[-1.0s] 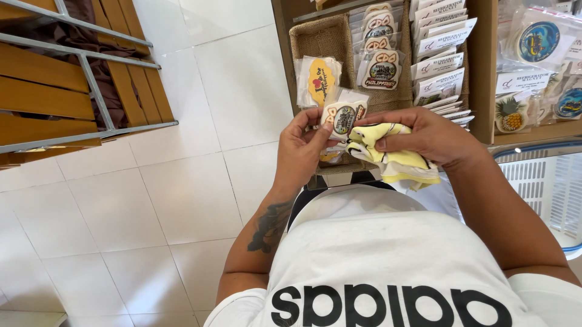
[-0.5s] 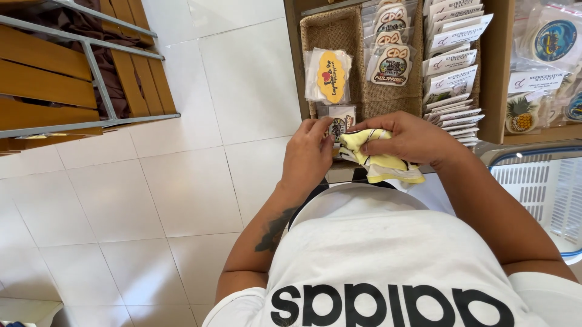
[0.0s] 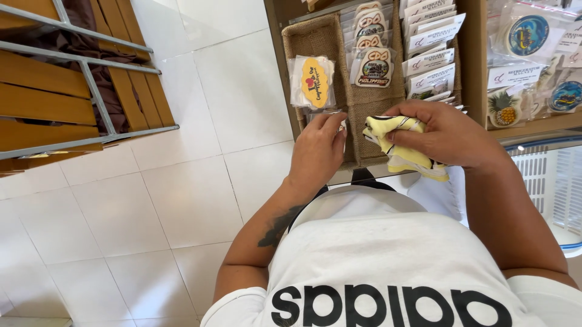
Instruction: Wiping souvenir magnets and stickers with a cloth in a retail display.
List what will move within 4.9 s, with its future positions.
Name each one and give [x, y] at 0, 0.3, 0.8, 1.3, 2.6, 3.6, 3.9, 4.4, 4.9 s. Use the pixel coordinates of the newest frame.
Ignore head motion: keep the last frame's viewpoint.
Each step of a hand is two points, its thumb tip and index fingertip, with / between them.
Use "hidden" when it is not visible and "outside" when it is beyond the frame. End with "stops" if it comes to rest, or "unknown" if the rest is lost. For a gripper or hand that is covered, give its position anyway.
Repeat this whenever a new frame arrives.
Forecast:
yellow and white cloth: [403, 145] [419, 133] [428, 130] [430, 129] [406, 106] [379, 162] [389, 158] [404, 134] [415, 123]
bagged CDO Philippines magnet: [374, 69] [374, 69] [374, 69] [387, 60] [352, 113] [327, 135] [330, 137] [334, 142] [339, 147]
left hand: [340, 134]/[344, 115] [361, 99]/[368, 74] [372, 65]/[376, 48] [371, 69]/[380, 52] [333, 121]/[334, 104] [314, 146]/[305, 132] [317, 144]/[309, 128] [353, 112]/[352, 94] [358, 69]/[359, 51]
right hand: [395, 141]/[383, 124] [413, 125]/[407, 104] [423, 122]/[414, 102] [425, 122]/[419, 99] [400, 105]/[404, 82] [366, 156]/[355, 135] [377, 150]/[367, 133] [390, 129]/[390, 107] [409, 116]/[406, 94]

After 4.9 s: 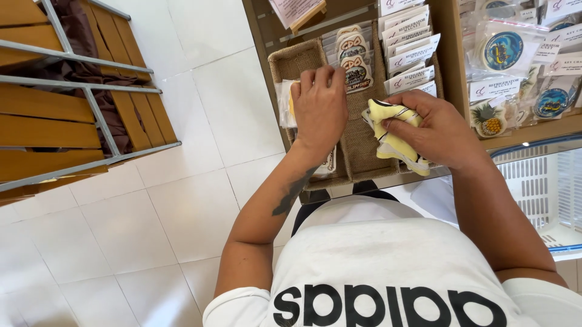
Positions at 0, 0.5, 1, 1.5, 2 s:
yellow and white cloth: [396, 134] [396, 133] [397, 135] [400, 137] [382, 128]
bagged CDO Philippines magnet: [356, 74] [356, 74] [356, 75] [364, 75] [348, 130]
left hand: [339, 86]/[338, 70] [329, 70]/[332, 62] [332, 73]/[335, 56] [351, 85]/[354, 65] [339, 139]/[339, 118]

